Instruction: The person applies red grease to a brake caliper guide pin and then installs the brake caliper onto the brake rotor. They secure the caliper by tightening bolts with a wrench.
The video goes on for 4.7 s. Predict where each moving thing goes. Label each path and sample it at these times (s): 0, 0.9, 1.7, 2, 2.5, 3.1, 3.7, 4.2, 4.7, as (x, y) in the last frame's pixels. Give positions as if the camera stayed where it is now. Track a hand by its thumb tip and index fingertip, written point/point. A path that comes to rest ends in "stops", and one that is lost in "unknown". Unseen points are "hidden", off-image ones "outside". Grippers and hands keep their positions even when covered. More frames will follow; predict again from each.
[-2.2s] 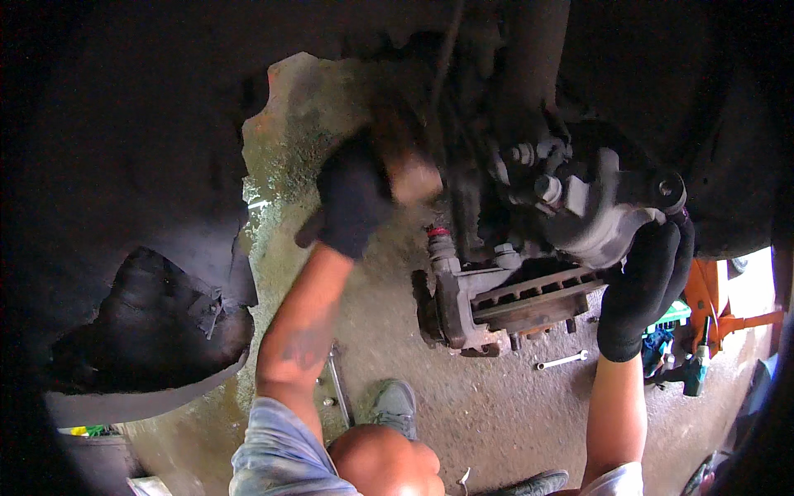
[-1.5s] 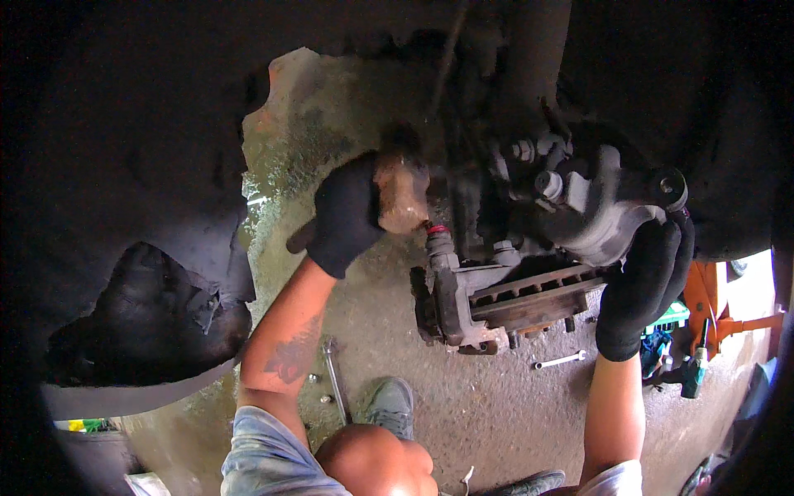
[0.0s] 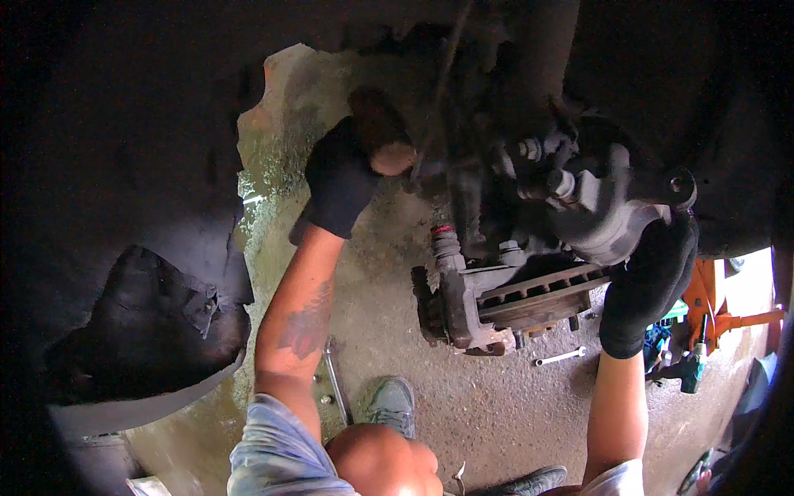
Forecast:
short sledge hammer with rusty head: (363, 155) (379, 193) (367, 264) (367, 263) (369, 295) (363, 168) (393, 193) (382, 195) (388, 194)
grey metal brake caliper: (610, 207) (617, 205) (631, 201) (632, 204) (627, 208) (612, 200) (613, 210) stops
left hand: (392, 164)/(376, 141) (408, 194)/(392, 168) (381, 251)/(368, 248) (379, 252)/(368, 250) (379, 279)/(375, 282) (381, 166)/(371, 146) (408, 183)/(405, 155) (400, 184)/(395, 166) (411, 189)/(405, 167)
right hand: (643, 237)/(672, 202) (642, 232)/(676, 199) (677, 241)/(687, 205) (681, 244)/(692, 208) (660, 233)/(679, 207) (643, 229)/(670, 193) (644, 235)/(674, 201) stops

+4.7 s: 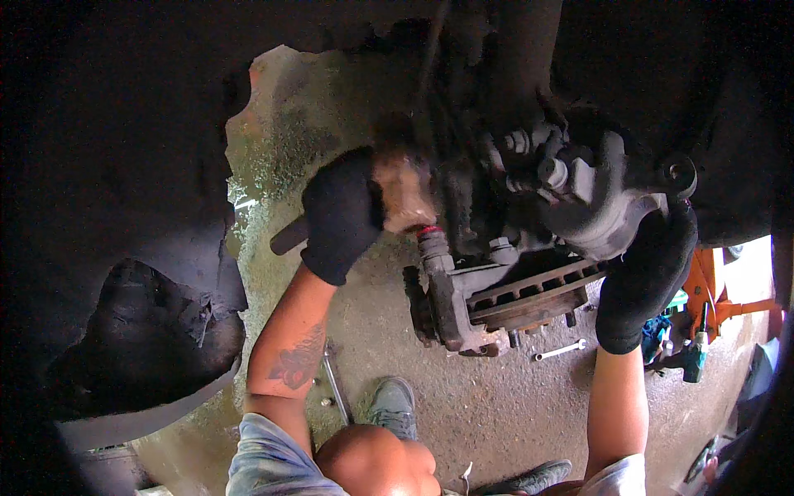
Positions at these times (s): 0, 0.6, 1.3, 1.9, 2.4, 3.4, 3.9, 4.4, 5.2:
short sledge hammer with rusty head: (372, 196) (339, 293) hidden hidden (372, 337) (372, 337) (372, 337) (372, 337) (351, 306)
grey metal brake caliper: (602, 198) (612, 201) (602, 197) (613, 202) (577, 180) (580, 184) (574, 183) (582, 179) (581, 185)
left hand: (392, 190)/(384, 168) (357, 279)/(354, 277) (378, 259)/(373, 253) (369, 254)/(364, 244) (275, 196)/(255, 148) (442, 343)/(382, 194) (380, 279)/(358, 199) (347, 261)/(336, 248) (372, 280)/(361, 286)
right hand: (633, 222)/(667, 188) (645, 228)/(665, 194) (625, 219)/(647, 180) (626, 228)/(651, 178) (653, 225)/(634, 179) (624, 273)/(628, 198) (628, 267)/(628, 199) (638, 212)/(632, 179) (634, 208)/(629, 180)

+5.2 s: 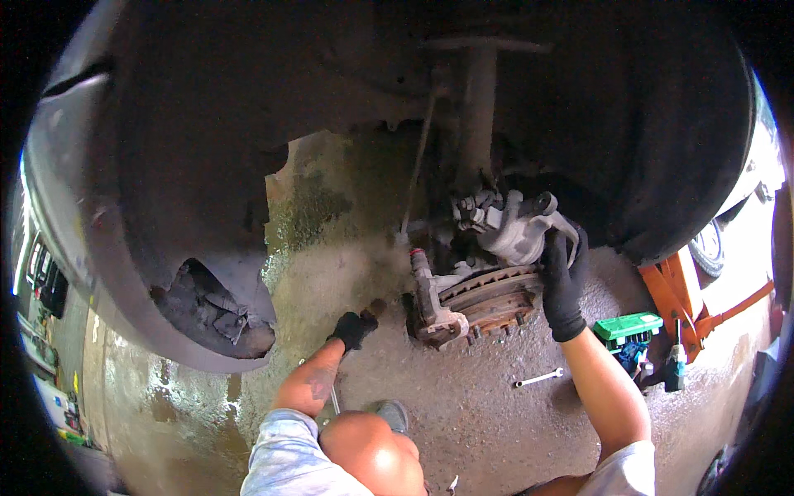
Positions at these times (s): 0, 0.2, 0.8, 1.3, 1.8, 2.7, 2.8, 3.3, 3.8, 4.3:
short sledge hammer with rusty head: (360, 322) (352, 276) (356, 221) (383, 242) (396, 232) (398, 224) (381, 209) (397, 215) (392, 220) (408, 219)
left hand: (373, 322)/(363, 328) (370, 270)/(360, 269) (360, 225)/(352, 222) (368, 234)/(363, 229) (382, 236)/(378, 230) (365, 232)/(361, 226) (358, 228)/(355, 221) (380, 244)/(377, 236) stops

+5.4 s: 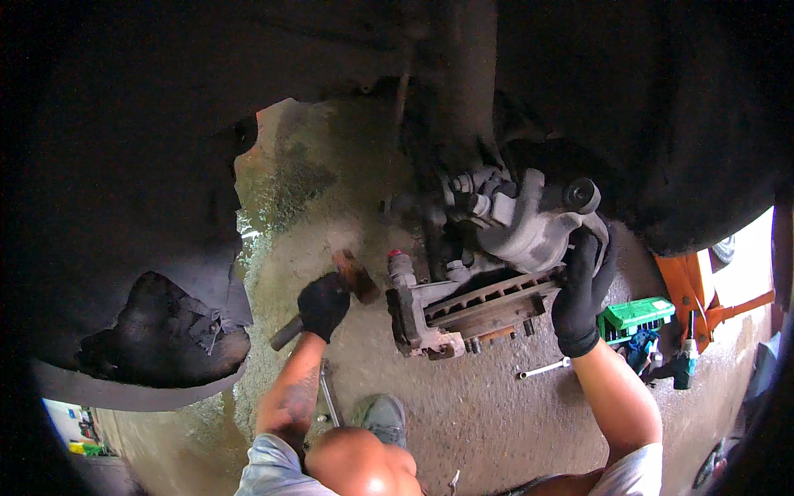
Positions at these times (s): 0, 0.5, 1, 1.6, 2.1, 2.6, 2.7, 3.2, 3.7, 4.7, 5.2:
short sledge hammer with rusty head: (335, 291) (359, 321) (355, 324) hidden hidden hidden hidden hidden (376, 346) stops
grey metal brake caliper: (533, 226) (535, 225) (540, 224) (539, 224) (550, 230) (550, 230) (550, 230) (550, 230) (550, 230) (550, 226) (555, 224)
small caliper bolt: hidden hidden hidden hidden (584, 327) (592, 295) (594, 288) (600, 250) (677, 249) (564, 191) (577, 175)
left hand: (344, 287)/(342, 284) (377, 315)/(377, 313) (378, 321)/(371, 314) (384, 326)/(376, 319) (432, 394)/(422, 384) (447, 451)/(442, 443) (483, 457)/(483, 450) (663, 357)/(679, 320) (661, 310)/(653, 247) (538, 167)/(534, 156) (555, 164)/(554, 140)
right hand: (589, 239)/(584, 212) (592, 239)/(584, 212) (587, 238)/(581, 212) (607, 226)/(580, 209) (589, 296)/(592, 283) (571, 324)/(570, 321) (571, 324)/(572, 320) (602, 254)/(594, 246) (664, 247)/(692, 181) (558, 277)/(553, 211) (560, 236)/(555, 198)

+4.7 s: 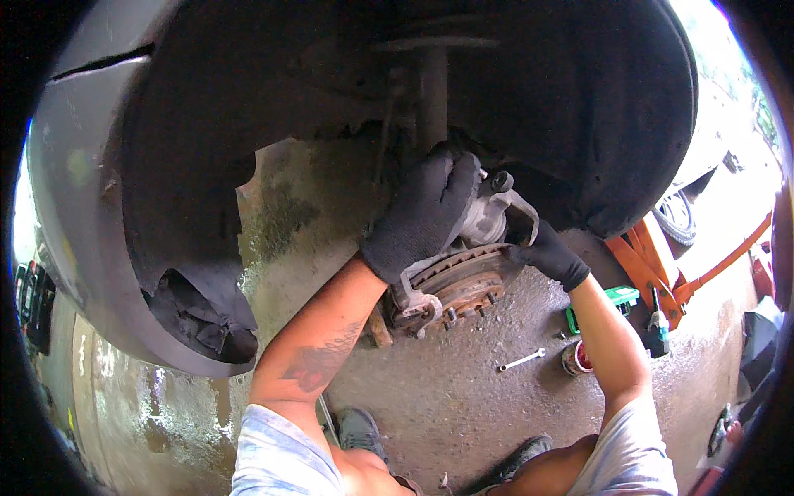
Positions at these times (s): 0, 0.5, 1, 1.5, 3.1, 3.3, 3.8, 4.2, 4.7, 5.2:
grey metal brake caliper: (490, 211) (494, 210) (439, 177) (363, 203) (342, 265) (343, 266) (348, 275) (362, 278) stops
small caliper bolt: (483, 174) (495, 168) (387, 92) (292, 132) hidden hidden hidden hidden (368, 213) hidden
left hand: (470, 166)/(470, 163) (486, 167)/(485, 153) (405, 118)/(398, 85) (309, 134)/(313, 127) (312, 216)/(319, 221) (330, 227)/(339, 232) (336, 230)/(347, 235) (345, 237)/(357, 241) (361, 211)/(367, 214) (375, 225)/(378, 222)
right hand: (507, 254)/(498, 209) (502, 221)/(497, 197) (442, 189)/(453, 155) (379, 207)/(374, 187) (324, 295)/(343, 264) (322, 302)/(333, 279) (315, 306)/(334, 285) (332, 310)/(343, 292) (338, 315)/(355, 293) (337, 313)/(352, 291)

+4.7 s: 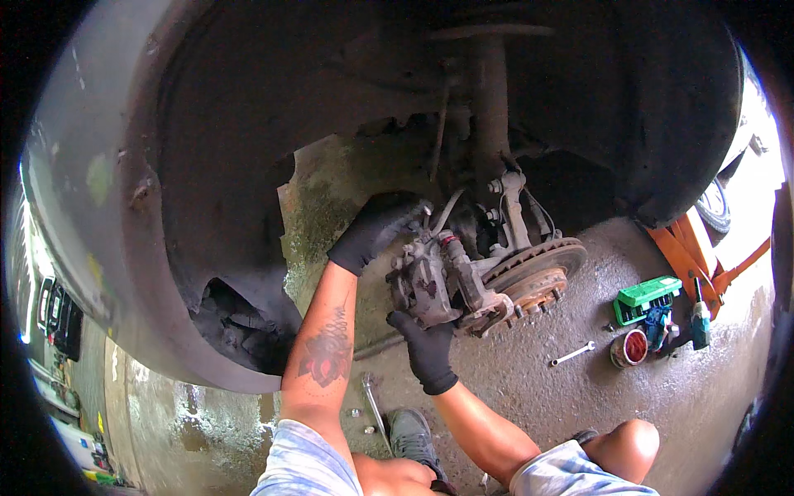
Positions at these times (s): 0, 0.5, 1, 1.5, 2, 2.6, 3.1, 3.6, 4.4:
grey metal brake caliper: (422, 280) (423, 281) (424, 282) (426, 282) (429, 282) (423, 283) (426, 282) (426, 288) (428, 296)
left hand: (419, 208)/(424, 210) (436, 222)/(437, 219) (429, 227)/(435, 221) (436, 223)/(438, 224) (434, 223)/(438, 222) (431, 225)/(436, 225) (437, 229)/(445, 228) (432, 234)/(443, 234) (432, 230)/(442, 237)
right hand: (397, 317)/(414, 294) (397, 315)/(412, 291) (397, 315)/(414, 292) (399, 316)/(419, 290) (402, 316)/(419, 295) (397, 317)/(415, 294) (401, 315)/(419, 291) (421, 320)/(423, 296) (406, 331)/(419, 319)

